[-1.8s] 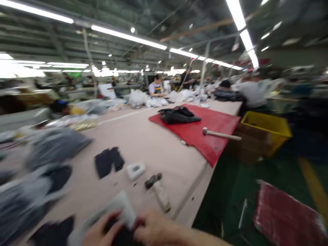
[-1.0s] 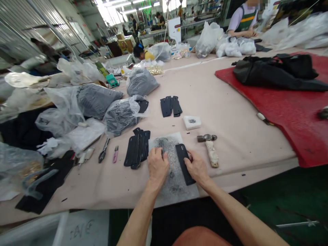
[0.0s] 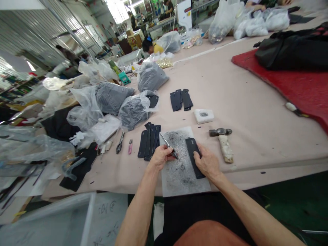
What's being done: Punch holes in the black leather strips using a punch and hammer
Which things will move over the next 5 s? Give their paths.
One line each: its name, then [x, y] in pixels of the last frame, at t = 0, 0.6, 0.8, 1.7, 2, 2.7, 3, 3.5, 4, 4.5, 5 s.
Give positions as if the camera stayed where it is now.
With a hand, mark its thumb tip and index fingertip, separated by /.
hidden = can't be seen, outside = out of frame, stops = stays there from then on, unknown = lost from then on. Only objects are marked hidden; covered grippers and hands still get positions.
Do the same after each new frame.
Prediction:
metal hole punch: [169, 146] [181, 136] [180, 137] [186, 135] [187, 136] [189, 135] [185, 136] [182, 135] [188, 136] [175, 132] [174, 138]
left hand: [175, 148]/[172, 149] [187, 139]/[188, 137] [186, 140]/[188, 138] [190, 140]/[192, 138] [191, 139]/[193, 138] [192, 139]/[194, 139] [190, 139]/[192, 138] [189, 138]/[191, 138] [192, 139]/[193, 138] [185, 137]/[181, 133] [186, 142]/[179, 139]

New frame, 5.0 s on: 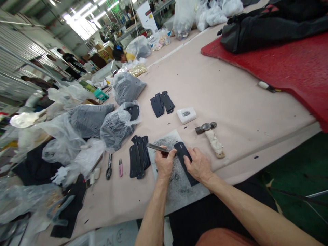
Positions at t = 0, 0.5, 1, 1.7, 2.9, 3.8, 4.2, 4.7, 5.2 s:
metal hole punch: [160, 149] [163, 151] [165, 145] [167, 146] [175, 140] [177, 140] [178, 140] [179, 139] [178, 142]
ball-peen hammer with wrapped handle: [213, 139] [213, 139] [213, 139] [213, 139] [213, 139] [211, 135] [187, 78] [175, 117] [168, 141]
left hand: [173, 150]/[166, 148] [171, 152]/[173, 150] [175, 146]/[177, 144] [176, 146]/[178, 145] [179, 145]/[180, 143] [179, 146]/[181, 145] stops
right hand: [186, 156]/[187, 152] [186, 156]/[187, 153] [186, 156]/[187, 153] [186, 156]/[187, 152] [187, 157]/[188, 154] [209, 140]/[208, 133] [192, 128]/[181, 80] unknown

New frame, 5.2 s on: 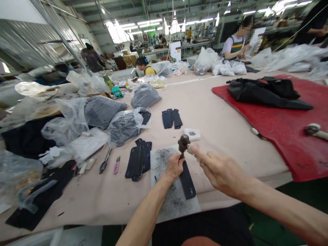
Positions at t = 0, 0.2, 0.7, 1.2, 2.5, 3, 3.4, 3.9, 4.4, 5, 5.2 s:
metal hole punch: [182, 155] [182, 151] [181, 154] hidden [173, 165] [173, 165] [173, 166] [177, 165] [183, 162] stops
ball-peen hammer with wrapped handle: [191, 148] [202, 145] [212, 159] [212, 159] [212, 159] [212, 159] [212, 159] [212, 159] [210, 160] [228, 136] [202, 154]
black leather strip: [187, 180] [187, 180] [187, 180] [185, 176] [179, 158] stops
right hand: [209, 160]/[196, 141] [211, 160]/[202, 144] [197, 165]/[197, 157] [187, 171]/[186, 164] [186, 174]/[185, 165] [187, 175]/[185, 164] [187, 175]/[185, 164] [192, 173]/[190, 163] [207, 166]/[207, 161] [221, 157]/[227, 127] [214, 167]/[202, 145]

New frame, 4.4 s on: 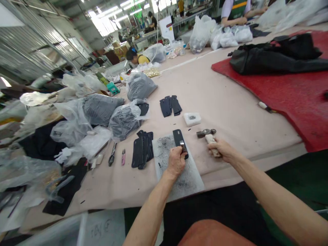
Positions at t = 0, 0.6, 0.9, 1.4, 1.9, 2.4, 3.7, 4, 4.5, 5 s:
metal hole punch: [183, 147] [184, 147] [184, 148] [184, 146] [183, 147] [180, 147] [162, 151] stops
ball-peen hammer with wrapped handle: [211, 141] [215, 108] [190, 133] [258, 41] [212, 135] [209, 146] stops
black leather strip: [180, 143] [180, 143] [180, 143] [180, 143] [180, 143] [180, 143] [180, 140] [187, 153] [188, 156] [177, 122]
left hand: [183, 153]/[185, 154] [183, 153]/[185, 154] [182, 154]/[184, 154] [183, 153]/[185, 154] [183, 153]/[184, 154] [182, 153]/[184, 152] [167, 154]/[168, 158] stops
right hand: [208, 148]/[209, 143] [212, 134]/[216, 98] [207, 146]/[192, 124] [227, 132]/[220, 92] [217, 145]/[214, 129] [189, 146]/[188, 145] [188, 145]/[188, 147] [188, 140]/[185, 135] [189, 155]/[192, 155] [174, 119]/[176, 120]

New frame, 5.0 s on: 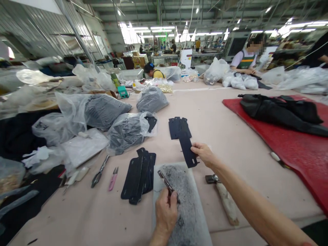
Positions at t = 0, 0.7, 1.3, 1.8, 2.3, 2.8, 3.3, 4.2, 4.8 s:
metal hole punch: [168, 186] [170, 185] [172, 192] [173, 198] [163, 184] [165, 183] [164, 185] [181, 177] [183, 179]
black leather strip: [188, 150] [186, 129] stops
black leather strip: [130, 178] [130, 178] [133, 173] [129, 163] [179, 183] [190, 207] [187, 207] [198, 213] [198, 213]
right hand: [190, 149]/[191, 151] [143, 159]/[145, 156] [125, 202]/[129, 190] [138, 170]/[137, 169] [196, 204]/[191, 199] [191, 205]/[178, 189] [194, 200]/[199, 192] [201, 206]/[197, 190] [201, 199]/[197, 186]

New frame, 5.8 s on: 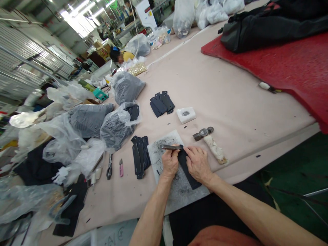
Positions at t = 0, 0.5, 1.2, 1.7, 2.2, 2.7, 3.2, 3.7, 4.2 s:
metal hole punch: [170, 147] [166, 148] [171, 146] [176, 144] stops
ball-peen hammer with wrapped handle: [211, 143] [211, 143] [211, 143] [211, 143] [210, 143] [198, 100] [175, 74] hidden [209, 135]
right hand: [188, 157]/[184, 148] [188, 157]/[183, 148] [188, 157]/[184, 148] [189, 158]/[185, 149] [212, 153]/[212, 144] [197, 133]/[197, 96] [180, 145]/[152, 85] [192, 152]/[159, 111] [212, 142]/[210, 130]

